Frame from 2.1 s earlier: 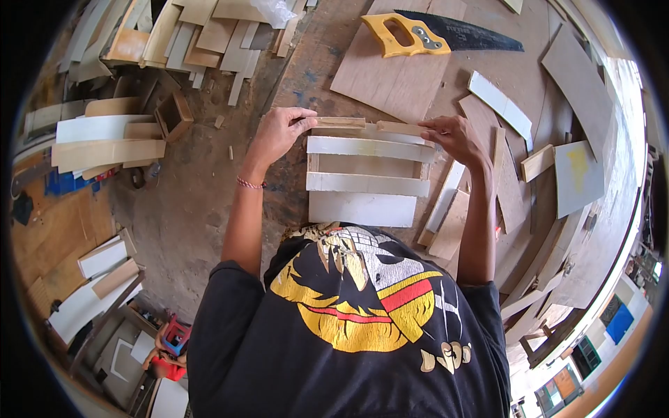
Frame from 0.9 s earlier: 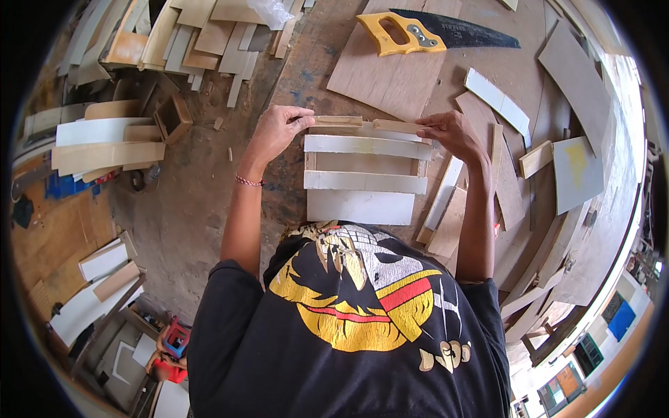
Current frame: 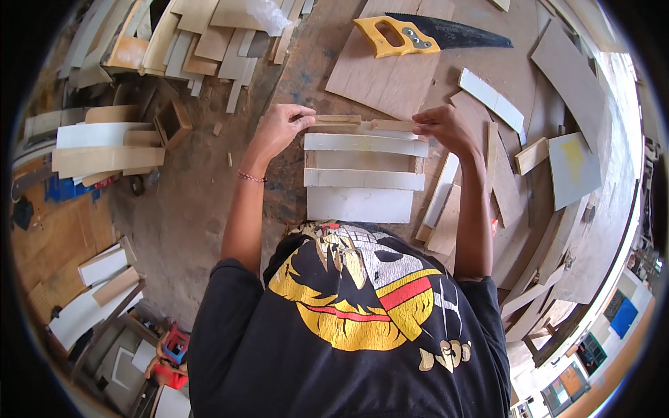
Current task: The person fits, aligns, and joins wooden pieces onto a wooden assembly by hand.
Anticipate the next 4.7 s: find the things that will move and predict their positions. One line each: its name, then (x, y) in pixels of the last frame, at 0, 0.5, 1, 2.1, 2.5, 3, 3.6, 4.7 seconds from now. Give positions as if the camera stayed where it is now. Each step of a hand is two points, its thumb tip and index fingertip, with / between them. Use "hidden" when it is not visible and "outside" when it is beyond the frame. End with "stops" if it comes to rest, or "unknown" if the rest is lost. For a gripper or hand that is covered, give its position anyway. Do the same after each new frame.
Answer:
small white-faced wood block: (337, 119) (339, 116) (339, 112) (342, 116) (345, 117) (334, 105) (321, 209) (344, 202)
small white-faced wood block: (393, 125) (394, 122) (394, 117) (394, 120) (392, 121) (408, 116) (397, 202) (392, 200)
left hand: (312, 118)/(308, 113) (312, 116)/(312, 113) (316, 112)/(316, 111) (327, 119)/(328, 109) (331, 119)/(331, 106) (325, 111)/(324, 102) (314, 218)/(309, 205) (328, 211)/(326, 199)
right hand: (414, 131)/(416, 119) (414, 128)/(416, 119) (414, 123)/(415, 116) (416, 124)/(412, 115) (411, 126)/(409, 117) (425, 121)/(425, 112) (415, 213)/(418, 201) (410, 209)/(411, 197)

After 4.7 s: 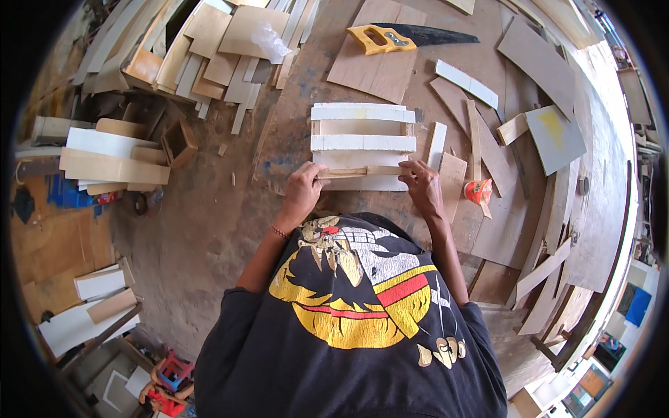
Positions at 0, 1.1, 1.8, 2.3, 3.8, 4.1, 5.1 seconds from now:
small white-faced wood block: (342, 172) (344, 172) (345, 171) (345, 170) (336, 159) (314, 97) (337, 97)
small white-faced wood block: (386, 170) (388, 172) (389, 171) (390, 170) (421, 145) (437, 106) (399, 100)
left hand: (327, 182)/(324, 169) (326, 180)/(327, 167) (326, 179)/(326, 165) (326, 176)/(326, 163) (330, 174)/(324, 155) (318, 114)/(297, 68) (337, 101)/(336, 91)
right hand: (404, 178)/(403, 166) (405, 180)/(404, 167) (405, 180)/(408, 166) (407, 179)/(408, 166) (416, 166)/(423, 151) (427, 114)/(455, 85) (411, 104)/(401, 91)

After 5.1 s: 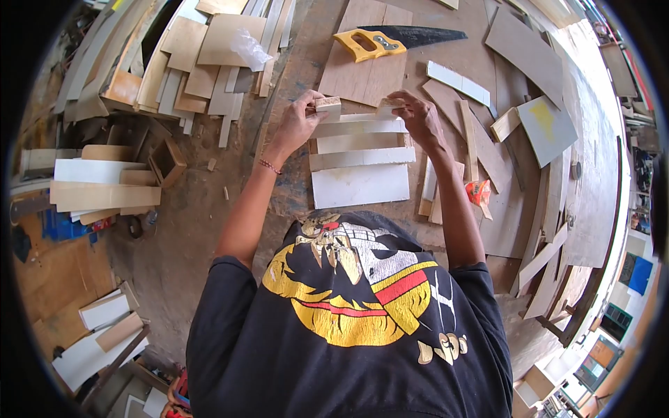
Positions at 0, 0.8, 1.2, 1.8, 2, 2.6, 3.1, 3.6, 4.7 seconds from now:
small white-faced wood block: (327, 109) (330, 109) (329, 109) (325, 108) (325, 107) (324, 102) (343, 105) (348, 113) (343, 139)
small white-faced wood block: (390, 107) (391, 107) (392, 108) (392, 108) (392, 107) (393, 103) (389, 108) (389, 115) (393, 137)
left hand: (328, 113)/(325, 103) (326, 117)/(326, 106) (326, 117)/(326, 105) (324, 115)/(320, 104) (323, 115)/(318, 104) (324, 106)/(316, 98) (343, 111)/(332, 101) (349, 118)/(340, 106) (340, 134)/(327, 114)
right hand: (401, 109)/(391, 97) (398, 113)/(394, 98) (398, 114)/(396, 99) (397, 112)/(398, 100) (396, 112)/(398, 98) (397, 105)/(401, 94) (391, 110)/(399, 97) (392, 116)/(398, 103) (396, 121)/(397, 111)

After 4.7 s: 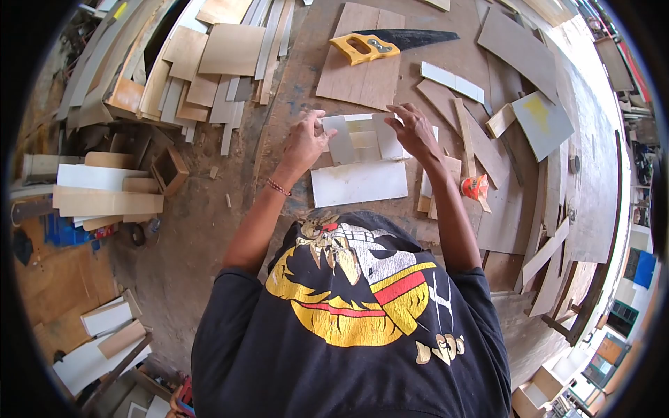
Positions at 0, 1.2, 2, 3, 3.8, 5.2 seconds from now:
white slatted wooden assembly: (359, 160) (359, 160) (359, 160) (359, 160) (359, 160) (333, 146)
small white-faced wood block: (339, 139) (350, 134) (331, 137) (331, 138) (333, 135) (399, 197)
small white-faced wood block: (388, 136) (394, 138) (381, 134) (380, 136) (381, 134) (450, 148)
left hand: (336, 134)/(322, 115) (369, 169)/(371, 108) (346, 175)/(331, 110) (348, 178)/(330, 109) (344, 173)/(333, 108) (302, 186)/(293, 177)
right hand: (389, 120)/(390, 110) (397, 170)/(410, 109) (385, 169)/(385, 105) (384, 172)/(381, 108) (389, 170)/(385, 106) (388, 156)/(390, 136)

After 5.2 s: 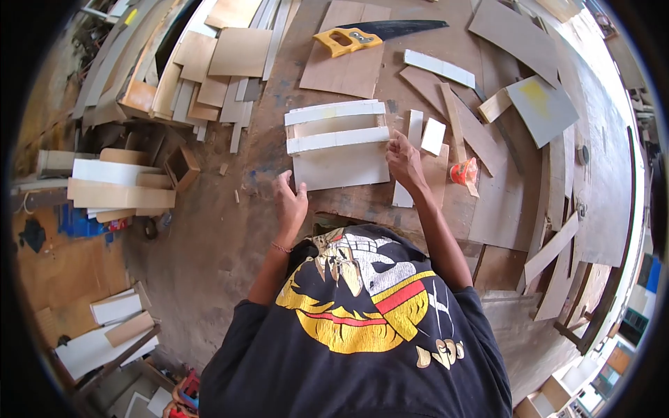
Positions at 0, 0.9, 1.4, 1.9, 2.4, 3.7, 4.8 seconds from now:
white slatted wooden assembly: (339, 143) (336, 105) (357, 122) (393, 146) (394, 147) (436, 156) (395, 156)
left hand: (306, 182)/(297, 173) (289, 162)/(285, 151) (302, 158)/(301, 150) (345, 167)/(346, 159) (364, 198)/(368, 180) (394, 150)/(401, 148) (353, 153)/(362, 148)
right hand: (392, 152)/(394, 132) (411, 151)/(410, 133) (434, 148)/(429, 137) (468, 169)/(440, 158) (452, 170)/(445, 164) (489, 152)/(474, 150) (433, 149)/(426, 153)

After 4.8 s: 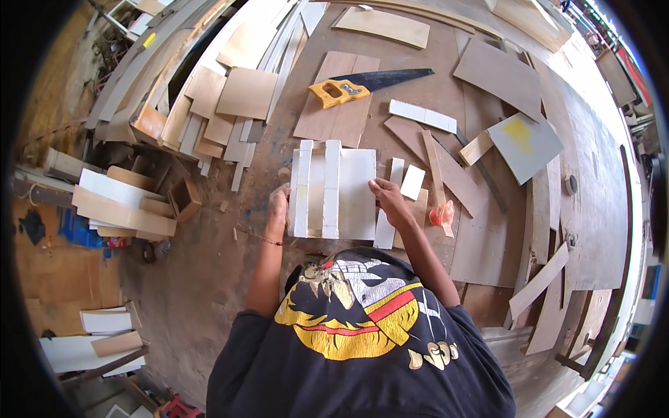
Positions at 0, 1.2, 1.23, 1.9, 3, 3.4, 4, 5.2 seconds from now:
small white-faced wood block: (384, 231) (381, 235) (381, 236) (353, 209) (349, 200) (349, 200) hidden (341, 201)
left hand: (290, 188)/(299, 184) (286, 168)/(287, 161) (284, 168)/(285, 160) (313, 214)/(319, 206) (294, 166)/(296, 165) (307, 175)/(296, 162) (321, 201)/(314, 183) (324, 196)/(315, 183)
right hand: (369, 182)/(363, 188) (371, 224)/(389, 207) (371, 225)/(388, 207) (352, 231)/(365, 203) (354, 209)/(360, 198) (354, 207)/(359, 196) unknown

